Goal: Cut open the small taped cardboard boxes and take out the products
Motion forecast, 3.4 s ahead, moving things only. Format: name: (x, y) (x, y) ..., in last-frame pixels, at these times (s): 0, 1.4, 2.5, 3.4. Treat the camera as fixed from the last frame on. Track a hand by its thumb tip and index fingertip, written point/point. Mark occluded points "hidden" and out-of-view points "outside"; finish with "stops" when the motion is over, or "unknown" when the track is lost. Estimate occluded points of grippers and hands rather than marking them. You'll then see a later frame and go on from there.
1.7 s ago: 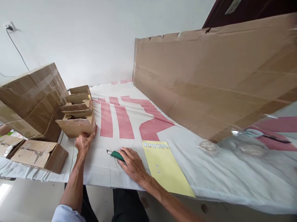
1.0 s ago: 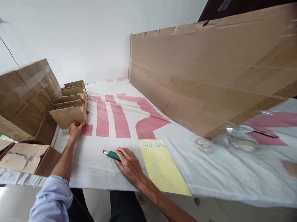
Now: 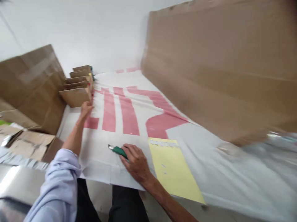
small brown cardboard box: (36, 147) (69, 156) (86, 151) (83, 155)
right hand: (122, 154)/(120, 149) (121, 157)/(120, 152) (111, 148)/(112, 139) (74, 145)/(76, 146)

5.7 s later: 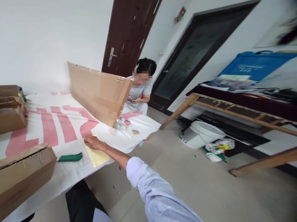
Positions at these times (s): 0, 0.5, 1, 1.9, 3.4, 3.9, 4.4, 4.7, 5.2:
small brown cardboard box: (24, 179) (24, 179) (27, 186) (29, 188) stops

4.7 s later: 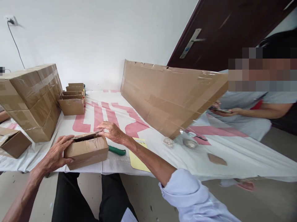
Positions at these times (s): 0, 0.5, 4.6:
left hand: (70, 156)/(76, 141) (70, 156)/(77, 141) (67, 145)/(68, 135)
right hand: (99, 133)/(96, 130) (99, 129)/(100, 131) (141, 125)/(140, 123)

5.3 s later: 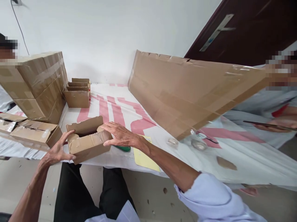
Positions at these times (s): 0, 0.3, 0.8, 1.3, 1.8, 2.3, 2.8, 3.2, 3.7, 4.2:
small brown cardboard box: (89, 141) (90, 141) (91, 143) (93, 143) (93, 143) (91, 146) (95, 146) (95, 145) (95, 142) (96, 141)
left hand: (76, 156)/(75, 131) (68, 145)/(73, 131) (78, 157)/(76, 132) (81, 153)/(79, 136) (85, 147)/(79, 137) (76, 163)/(64, 134) (79, 164)/(65, 130) (80, 159)/(71, 129) (80, 147)/(72, 124) (83, 146)/(80, 133)
right hand: (103, 144)/(98, 130) (112, 145)/(111, 148) (103, 140)/(102, 133) (113, 129)/(106, 122) (109, 136)/(106, 137) (107, 141)/(109, 139) (102, 140)/(101, 140) (101, 136)/(102, 139) (99, 133)/(100, 136) (99, 132)/(99, 135)

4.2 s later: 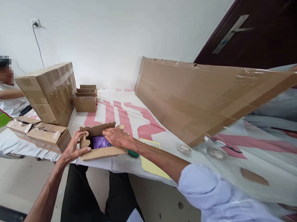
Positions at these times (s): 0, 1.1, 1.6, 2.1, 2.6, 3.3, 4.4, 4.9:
small brown cardboard box: (102, 143) (99, 146) (99, 146) (99, 146) (99, 146) (100, 144) (90, 127) (83, 122)
purple product pack: (101, 142) (93, 112) (98, 108) (98, 108) (98, 97) (85, 103) (87, 110) hidden
left hand: (90, 147)/(87, 135) (89, 116)/(88, 110) (91, 110)/(93, 110) (91, 109)/(93, 110) (88, 97)/(93, 94) (84, 105)/(80, 100) (87, 142)/(87, 141) (91, 128)/(87, 132)
right hand: (105, 135)/(106, 138) (107, 104)/(99, 108) (106, 101)/(100, 109) unknown

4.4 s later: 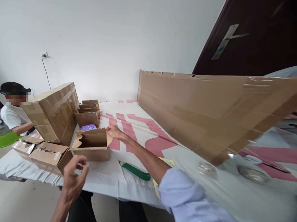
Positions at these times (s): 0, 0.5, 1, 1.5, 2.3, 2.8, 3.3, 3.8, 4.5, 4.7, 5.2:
small brown cardboard box: (92, 146) (86, 139) (86, 126) (89, 119) (89, 125) stops
small taped cardboard box: (50, 157) (50, 157) (50, 157) (50, 157) (50, 157) (50, 157) (50, 157) (58, 158) (61, 162) (76, 160) (107, 163)
left hand: (88, 164)/(88, 163) (94, 145)/(91, 150) (92, 133)/(90, 137) (98, 127)/(96, 128) (123, 161)/(131, 159) (115, 171)/(118, 159) (72, 176)/(72, 163) (67, 171)/(62, 158) (42, 169)/(41, 169) (57, 175)/(54, 168) (86, 194)/(81, 164)
right hand: (106, 135)/(106, 133) (116, 145)/(116, 142) (136, 170)/(134, 167) (133, 169)/(134, 166) (157, 182)/(153, 179) unknown

